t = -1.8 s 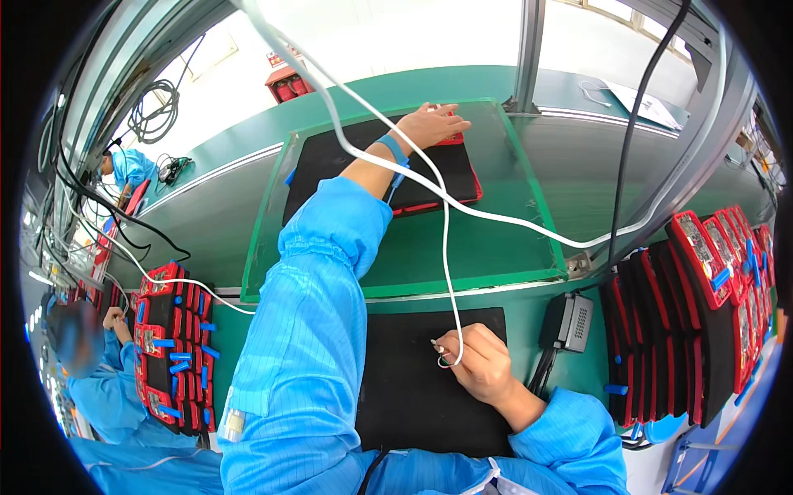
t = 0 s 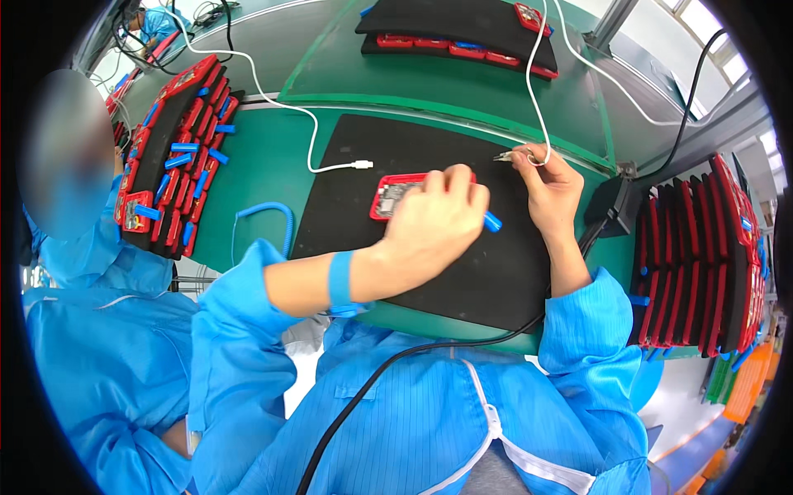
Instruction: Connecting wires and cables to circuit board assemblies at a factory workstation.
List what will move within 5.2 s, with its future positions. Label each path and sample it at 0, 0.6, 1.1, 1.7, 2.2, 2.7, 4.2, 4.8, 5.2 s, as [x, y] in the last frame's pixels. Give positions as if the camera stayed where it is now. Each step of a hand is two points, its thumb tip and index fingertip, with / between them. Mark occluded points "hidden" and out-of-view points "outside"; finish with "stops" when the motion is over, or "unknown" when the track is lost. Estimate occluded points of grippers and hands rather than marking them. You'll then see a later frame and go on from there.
white test cable with probe pins: [543, 126] [491, 163] [475, 163] [473, 166] [474, 163] [474, 165] [469, 168] stops
circuit board in red case: [419, 198] [443, 215] stops
left hand: [448, 214]/[458, 189] [437, 217]/[444, 188] [428, 210]/[433, 201] stops
right hand: [515, 157]/[515, 151] [471, 200]/[466, 189] [453, 204]/[449, 189] [450, 204]/[446, 190] stops

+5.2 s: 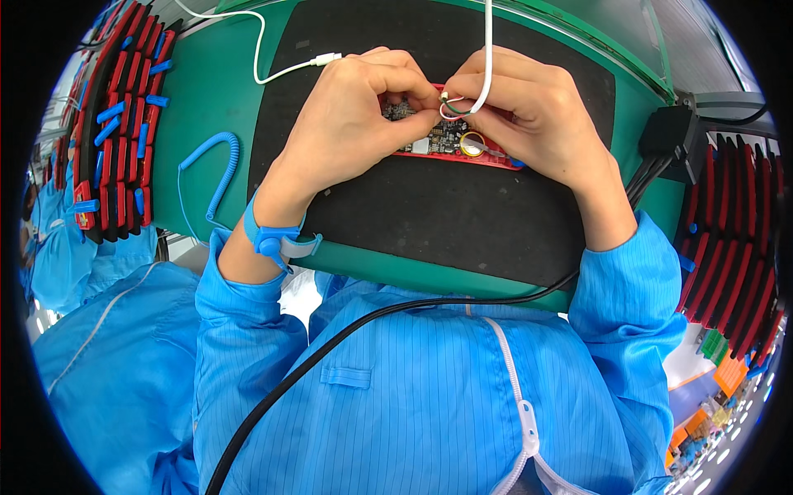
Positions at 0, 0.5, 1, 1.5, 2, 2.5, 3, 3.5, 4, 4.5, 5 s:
white USB cable: [256, 62] [256, 62] [256, 62] [256, 62] [256, 62] [256, 62] [259, 41] [254, 62] [251, 71] stops

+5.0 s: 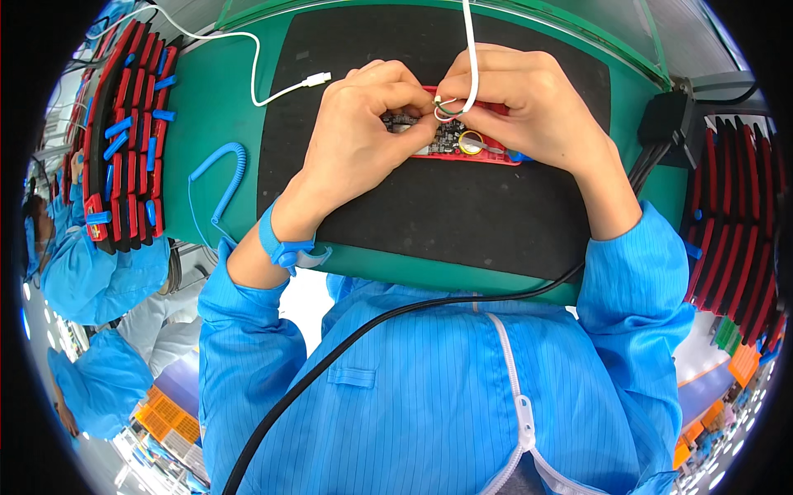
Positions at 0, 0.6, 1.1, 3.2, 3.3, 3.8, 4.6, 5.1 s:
white test cable with probe pins: [473, 59] [471, 61] [474, 60] [472, 63] [471, 63] [472, 58] [489, 50] [491, 50]
white USB cable: [253, 84] [253, 84] [253, 84] [253, 84] [253, 84] [258, 39] [276, 99] [284, 89]
left hand: [425, 119]/[429, 107] [427, 124]/[427, 112] [427, 118]/[426, 112] [427, 117]/[427, 108] [427, 117]/[427, 108] [330, 92]/[339, 63] [358, 124]/[361, 111] [362, 126]/[366, 109]
right hand: [456, 111]/[443, 97] [450, 110]/[439, 99] [455, 105]/[445, 91] [455, 106]/[442, 93] [456, 105]/[444, 94] [454, 108]/[440, 93] [463, 115]/[459, 103] [469, 117]/[457, 102]

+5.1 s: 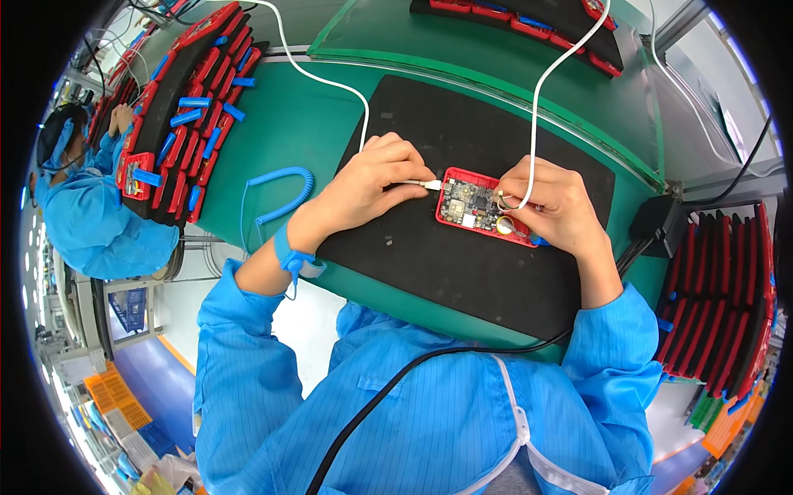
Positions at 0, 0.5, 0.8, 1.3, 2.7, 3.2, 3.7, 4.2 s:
white test cable with probe pins: [533, 156] [529, 158] [529, 161] [528, 122] [525, 131] stops

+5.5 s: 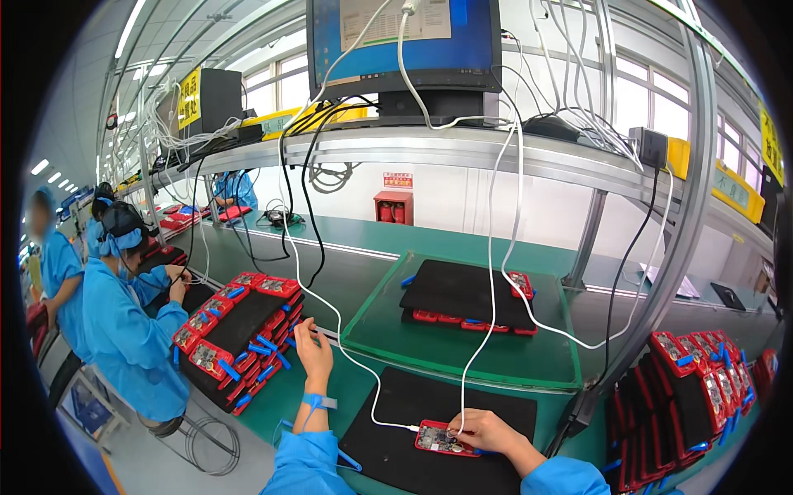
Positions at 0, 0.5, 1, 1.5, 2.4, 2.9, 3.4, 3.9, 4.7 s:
white test cable with probe pins: [462, 394] [462, 391] [463, 390] [462, 391] [464, 405] [501, 379] [500, 381] [511, 377] [503, 386]
white USB cable: [374, 408] [374, 408] [374, 408] [374, 408] [373, 403] [374, 397] [372, 394] [361, 383] [361, 383]
circuit board in red case: [446, 439] [446, 439] [446, 439] [446, 439] [446, 439] [446, 439] [446, 439] [458, 442] [490, 277]
left hand: [319, 335]/[311, 318] [319, 336]/[312, 318] [320, 336]/[313, 319] [318, 335]/[312, 319] [410, 430]/[418, 422] [411, 430]/[413, 425] [408, 429]/[415, 423] [437, 459]/[466, 425] [488, 272]/[500, 272]
right hand: [453, 435]/[450, 430] [452, 435]/[450, 429] [454, 434]/[450, 429] [452, 435]/[449, 430] [453, 434]/[454, 429] [476, 406]/[474, 402] [482, 403]/[481, 399] [492, 399]/[494, 395] [487, 405]/[492, 399]

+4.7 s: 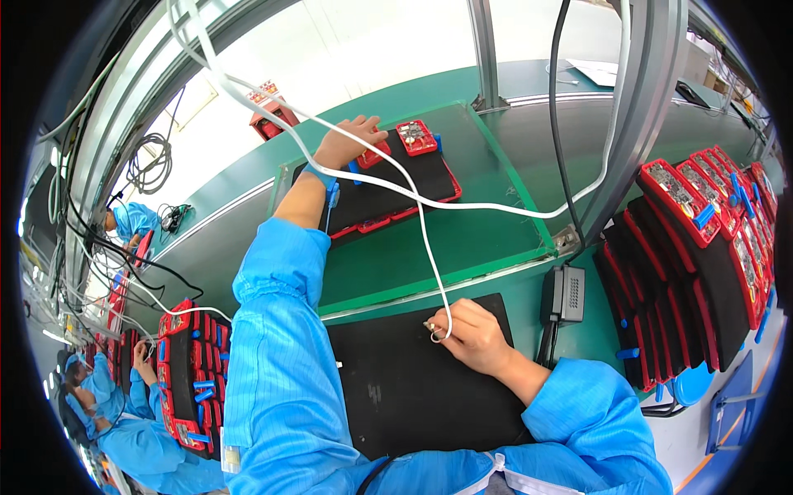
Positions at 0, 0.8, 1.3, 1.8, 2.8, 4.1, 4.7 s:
white test cable with probe pins: [444, 297] [438, 303] [437, 282] [442, 280] [436, 298] [433, 330] [427, 337]
circuit board in red case: [370, 148] [384, 147] [357, 173] [357, 173] hidden hidden hidden
circuit board in red case: [188, 434] [188, 434] [188, 434] [190, 432] [400, 398] [409, 382] [403, 389]
left hand: [368, 143]/[384, 134] [386, 163]/[376, 146] [218, 333]/[217, 328] [210, 427]/[191, 420] [418, 414]/[400, 370] [434, 393]/[391, 361] [412, 384]/[410, 377]
right hand: [435, 330]/[436, 325] [430, 338]/[430, 332] [439, 324]/[436, 321] [440, 321]/[438, 317] [430, 334]/[427, 330] [431, 367]/[422, 364] [426, 372]/[416, 368]

